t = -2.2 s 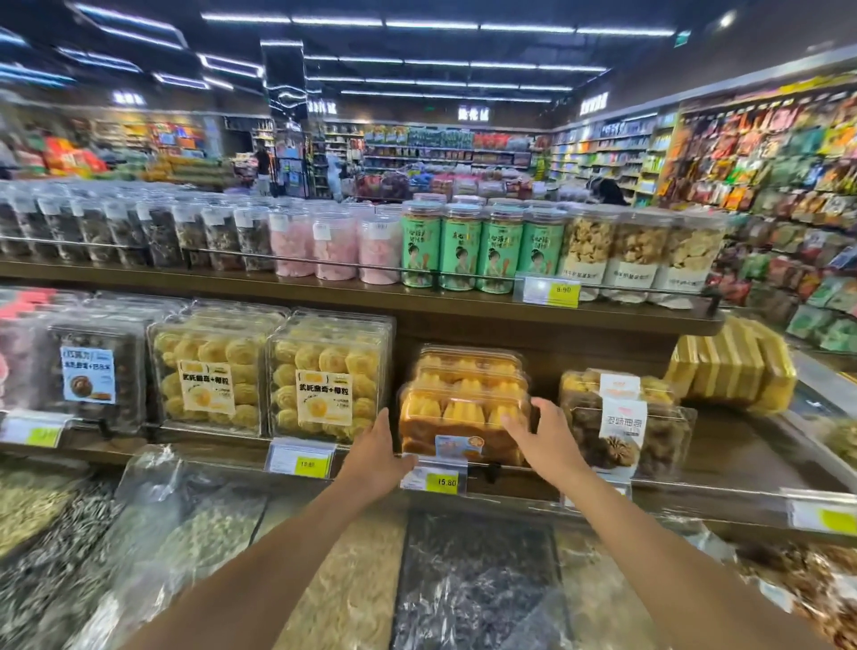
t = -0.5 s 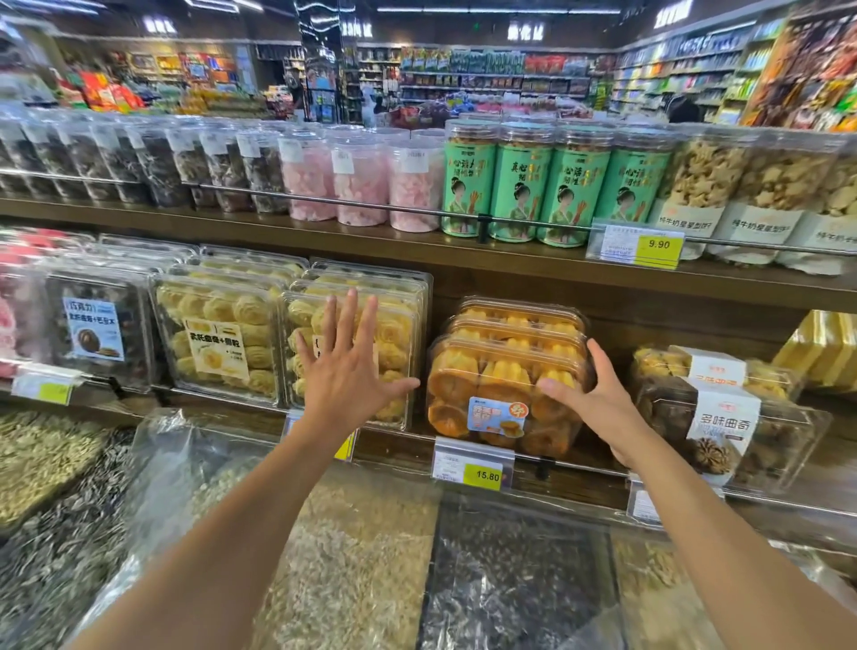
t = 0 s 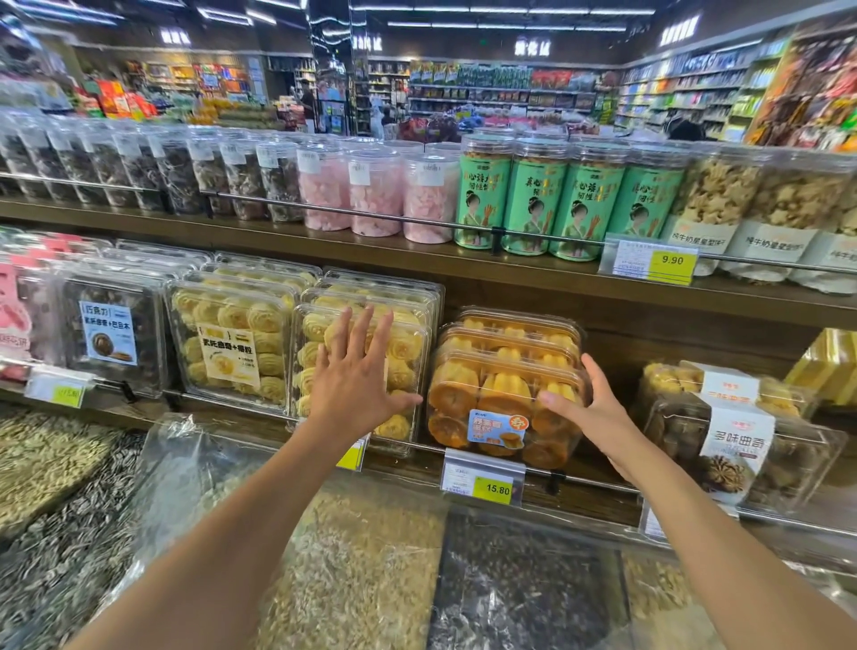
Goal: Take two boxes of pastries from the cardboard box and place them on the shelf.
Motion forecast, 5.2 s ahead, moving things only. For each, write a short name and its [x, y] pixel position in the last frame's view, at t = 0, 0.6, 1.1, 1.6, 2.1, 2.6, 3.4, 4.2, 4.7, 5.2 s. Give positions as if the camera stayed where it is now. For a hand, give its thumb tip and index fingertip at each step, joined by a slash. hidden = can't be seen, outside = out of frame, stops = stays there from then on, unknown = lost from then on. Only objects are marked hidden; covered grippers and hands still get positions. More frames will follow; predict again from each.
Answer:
left hand: [422, 393]/[386, 308] [405, 428]/[380, 379] [414, 431]/[387, 391] [405, 456]/[384, 400] [362, 528]/[347, 441] [444, 632]/[436, 505] [688, 554]/[659, 456] [705, 445]/[660, 371] [694, 446]/[638, 384] [675, 457]/[623, 382]
right hand: [537, 393]/[579, 353] [580, 346]/[550, 365] [589, 355]/[559, 369] [587, 377]/[564, 395] [544, 456]/[578, 429] [655, 590]/[729, 530] [844, 549]/outside [803, 452]/[821, 426] [833, 391]/[819, 396] [792, 462]/[794, 403]

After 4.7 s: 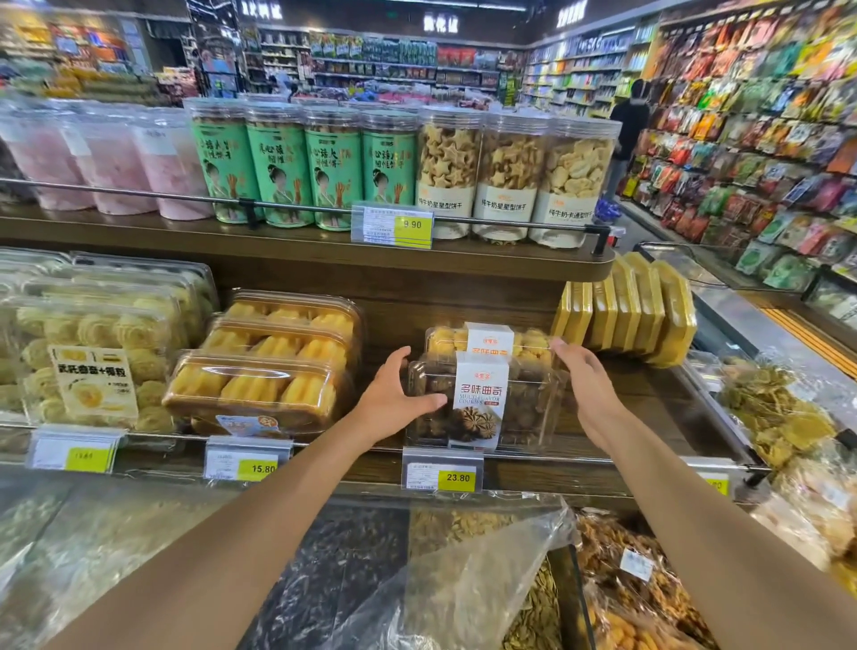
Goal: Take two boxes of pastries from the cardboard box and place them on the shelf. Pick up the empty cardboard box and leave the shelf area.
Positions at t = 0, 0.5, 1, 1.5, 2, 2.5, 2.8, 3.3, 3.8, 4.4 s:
clear box of dark cookies with white label: [481, 401] [481, 400] [475, 398] [471, 401] [448, 397] [426, 397] [425, 398] [420, 401] [377, 447] hidden
clear box of yellow cookies with white label: [490, 344] [470, 343] [471, 342] [468, 343] [445, 340] [426, 339] [426, 339] [420, 345] [367, 381] hidden
left hand: [442, 401]/[408, 348] [429, 413]/[397, 348] [424, 395]/[397, 334] [341, 411]/[320, 334] [328, 422]/[308, 334] [327, 420]/[306, 333] [328, 418]/[307, 330] [284, 424]/[278, 337] [65, 543]/[25, 434] unknown
right hand: [554, 336]/[561, 342] [512, 404]/[541, 351] [505, 413]/[538, 354] [500, 411]/[528, 353] [473, 409]/[507, 352] [455, 404]/[495, 353] [458, 402]/[504, 359] [441, 408]/[493, 346] [196, 480]/[234, 383] unknown

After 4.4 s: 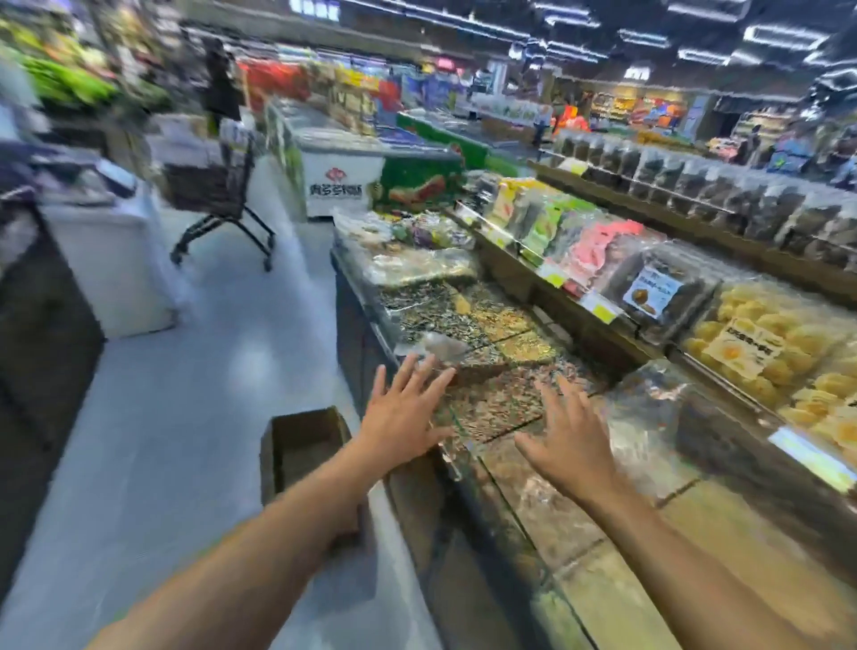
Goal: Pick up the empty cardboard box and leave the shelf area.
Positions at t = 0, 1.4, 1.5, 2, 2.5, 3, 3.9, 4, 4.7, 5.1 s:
empty open cardboard box: [311, 469] [311, 469] [311, 469] [303, 472] [300, 497] [296, 498] [275, 436] [267, 417] [268, 418] [291, 546]
left hand: [453, 425]/[451, 361] [248, 408]/[273, 384] [249, 418]/[274, 399] [267, 479]/[276, 478] [287, 495]/[298, 486] [244, 488]/[241, 462] [192, 429]/[211, 394] [181, 408]/[203, 372] [213, 363]/[246, 333] [260, 441]/[306, 407]
right hand: [513, 428]/[538, 378] [304, 418]/[319, 402] [302, 434]/[318, 418] [313, 494]/[327, 484] [331, 508]/[353, 495] [334, 515]/[354, 489] [327, 444]/[346, 421] [323, 429]/[343, 401] [315, 421]/[313, 465] outside

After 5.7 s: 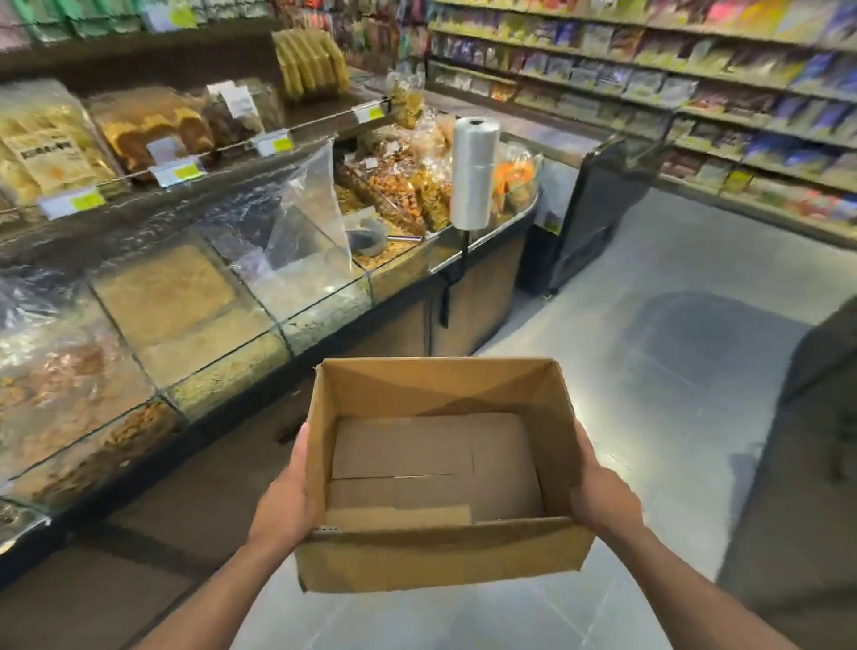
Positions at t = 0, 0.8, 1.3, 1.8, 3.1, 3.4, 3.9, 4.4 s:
empty open cardboard box: [442, 472] [637, 304] [725, 241] [756, 189] [794, 129] [790, 119] [801, 108] [807, 101]
left hand: [363, 454]/[320, 400] [585, 250]/[585, 227] [660, 213]/[668, 181] [710, 161]/[709, 137] [746, 121]/[756, 99] [745, 110]/[752, 92] [755, 103]/[763, 88] [779, 86]/[773, 86]
right hand: [566, 456]/[577, 417] [750, 374]/[778, 332] [817, 295]/[848, 258] [822, 223]/[853, 189] [838, 154]/outside [833, 142]/[856, 121] [839, 121]/outside [841, 112]/outside

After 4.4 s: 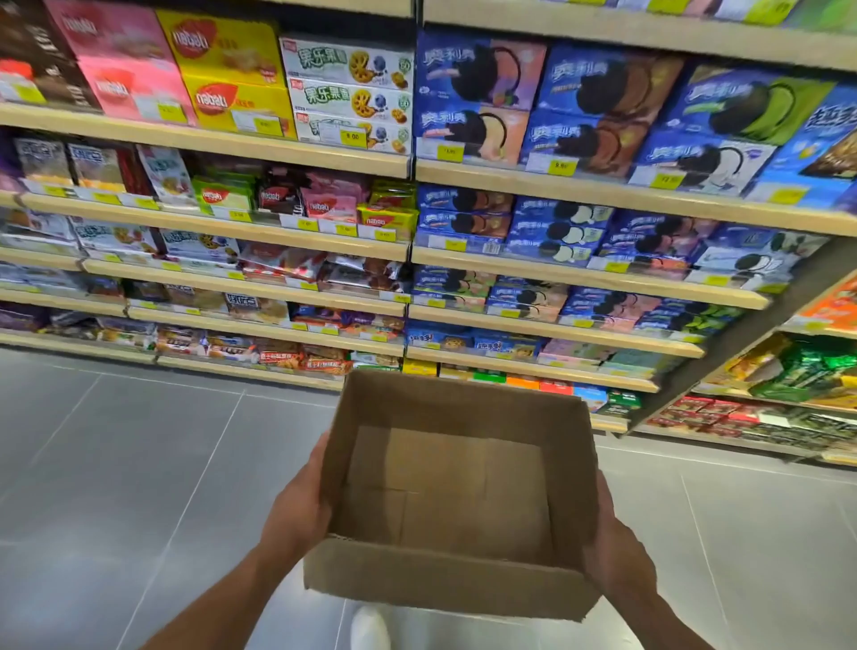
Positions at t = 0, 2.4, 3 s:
empty open cardboard box: [458, 493] [448, 455] [450, 443]
left hand: [351, 462]/[342, 423] [399, 449]/[392, 424] [396, 439]/[392, 415]
right hand: [561, 508]/[595, 464] [504, 475]/[516, 446] [502, 463]/[512, 435]

